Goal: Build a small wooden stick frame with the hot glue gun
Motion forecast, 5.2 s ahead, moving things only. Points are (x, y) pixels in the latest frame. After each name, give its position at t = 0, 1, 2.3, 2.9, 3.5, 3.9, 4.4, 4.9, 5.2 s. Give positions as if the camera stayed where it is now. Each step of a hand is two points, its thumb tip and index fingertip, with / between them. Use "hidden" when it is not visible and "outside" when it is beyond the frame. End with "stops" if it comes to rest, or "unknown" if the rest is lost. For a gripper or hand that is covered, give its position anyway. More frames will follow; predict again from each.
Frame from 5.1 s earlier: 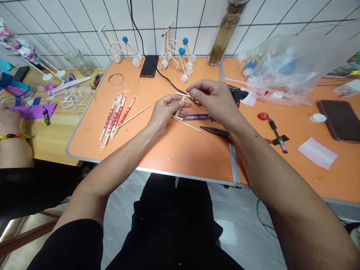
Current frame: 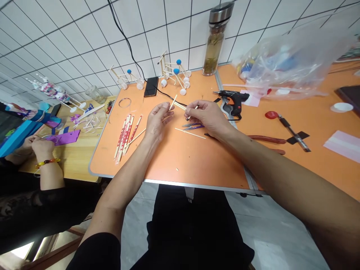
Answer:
left hand: (168, 102)/(169, 104) (171, 107)/(170, 110) (172, 106)/(171, 112) (171, 105)/(171, 114) (171, 107)/(172, 114) (173, 106)/(172, 113) (169, 101)/(172, 112) (178, 108)/(180, 109) (183, 110)/(184, 110)
right hand: (184, 114)/(187, 112) (183, 112)/(187, 114) (181, 111)/(188, 113) (182, 112)/(188, 113) (181, 111)/(188, 113) (181, 111)/(187, 113) (181, 110)/(187, 111) (183, 106)/(189, 107) (178, 110)/(186, 112)

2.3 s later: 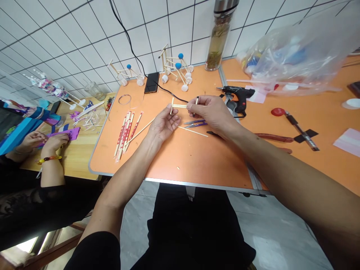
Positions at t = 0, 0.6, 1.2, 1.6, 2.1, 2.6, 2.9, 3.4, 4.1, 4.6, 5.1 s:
I-shaped wooden stick frame: (183, 106) (183, 107) (183, 107) (183, 106) (184, 106) (185, 102) (179, 106) (171, 105) (174, 106) stops
left hand: (173, 102)/(172, 109) (173, 102)/(173, 111) (172, 104)/(173, 111) (174, 102)/(173, 110) (170, 97)/(173, 108) (180, 105)/(182, 106) (185, 106)/(186, 106) (173, 101)/(173, 105) (177, 101)/(176, 106) (179, 103)/(178, 106) (180, 101)/(179, 107)
right hand: (183, 108)/(190, 110) (184, 109)/(190, 110) (183, 108)/(190, 109) (183, 108)/(189, 110) (183, 106)/(189, 108) (185, 102)/(191, 104) (180, 106)/(187, 109) (184, 101)/(188, 108) (184, 107)/(187, 108) (179, 110)/(184, 113) (180, 105)/(180, 113)

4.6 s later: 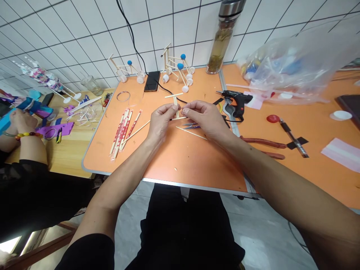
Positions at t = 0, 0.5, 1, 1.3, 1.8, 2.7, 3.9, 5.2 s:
I-shaped wooden stick frame: (176, 106) (177, 107) (179, 107) (180, 107) (181, 107) (178, 107) (168, 105) (166, 107)
left hand: (179, 104)/(178, 106) (181, 101)/(179, 107) (182, 104)/(180, 109) (183, 104)/(182, 110) (184, 104)/(183, 109) (183, 103)/(178, 110) (174, 100)/(169, 106) (171, 103)/(167, 107)
right hand: (180, 110)/(184, 113) (182, 106)/(180, 113) (177, 116)/(180, 120) (176, 116)/(181, 120) (176, 114)/(177, 118) (177, 116)/(175, 119) (245, 85)/(239, 84) (231, 108)/(244, 95)

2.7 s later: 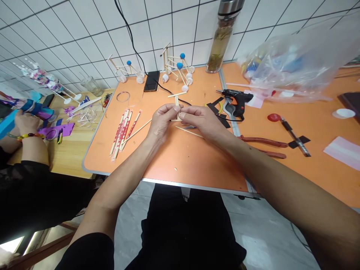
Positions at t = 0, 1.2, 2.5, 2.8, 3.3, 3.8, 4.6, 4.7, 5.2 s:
I-shaped wooden stick frame: (177, 106) (168, 105) (166, 107) (166, 106) (177, 109) (185, 112) (189, 121) stops
left hand: (183, 103)/(178, 109) (174, 100)/(169, 106) (170, 103)/(167, 107) (171, 102)/(167, 107) (182, 107)/(178, 111) (191, 111)/(185, 114) (185, 111)/(181, 117) (185, 112)/(181, 118) (189, 115)/(183, 120)
right hand: (176, 116)/(175, 119) (245, 84)/(239, 83) (232, 107)/(244, 94) (231, 106)/(246, 94) (195, 108)/(198, 102) (184, 121)/(186, 112) (186, 128)/(187, 125) (186, 127)/(188, 125) (184, 125)/(191, 128)

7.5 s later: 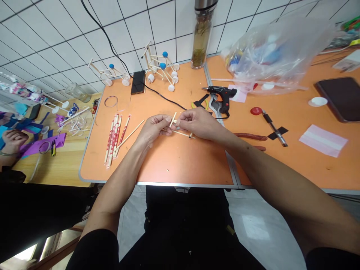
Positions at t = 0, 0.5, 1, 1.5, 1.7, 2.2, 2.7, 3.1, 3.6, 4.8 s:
I-shaped wooden stick frame: (179, 123) (178, 125) (178, 123) (177, 115) (174, 117) (173, 121) (170, 104) (179, 106) (183, 106) (178, 122)
left hand: (176, 117)/(173, 123) (179, 122)/(172, 125) (177, 117)/(172, 123) (172, 111)/(171, 121) (173, 111)/(172, 122) (175, 119)/(171, 124) (167, 112)/(166, 116) (175, 116)/(174, 119) (181, 121)/(179, 120) (184, 121)/(182, 125)
right hand: (177, 126)/(182, 130) (178, 126)/(181, 130) (176, 125)/(180, 129) (181, 115)/(180, 118) (181, 115)/(180, 122) (178, 116)/(176, 124) (182, 113)/(177, 113) (176, 108)/(180, 110) (180, 106)/(184, 109) (175, 112)/(181, 113)

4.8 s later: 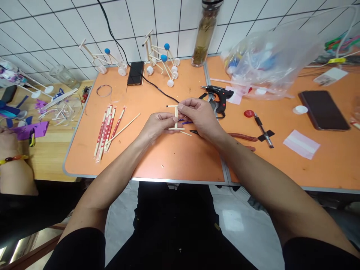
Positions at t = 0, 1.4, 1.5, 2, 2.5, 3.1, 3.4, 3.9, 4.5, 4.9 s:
I-shaped wooden stick frame: (176, 118) (156, 104) (154, 101) (153, 97) (153, 97) stops
black hot glue gun: (220, 95) (224, 71) (221, 69) (205, 82) (185, 100) (183, 101) stops
left hand: (182, 117)/(179, 121) (159, 103)/(158, 103) (158, 99)/(157, 100) (155, 96)/(155, 96) (155, 97)/(155, 97) (158, 97)/(157, 98) stops
right hand: (174, 107)/(179, 109) (222, 86)/(232, 80) (218, 88)/(225, 83) (203, 82)/(205, 95) (179, 108)/(182, 110) (178, 110)/(181, 109) (176, 111)/(180, 109) (176, 111)/(180, 110) (176, 111)/(180, 108) (176, 111)/(179, 107)

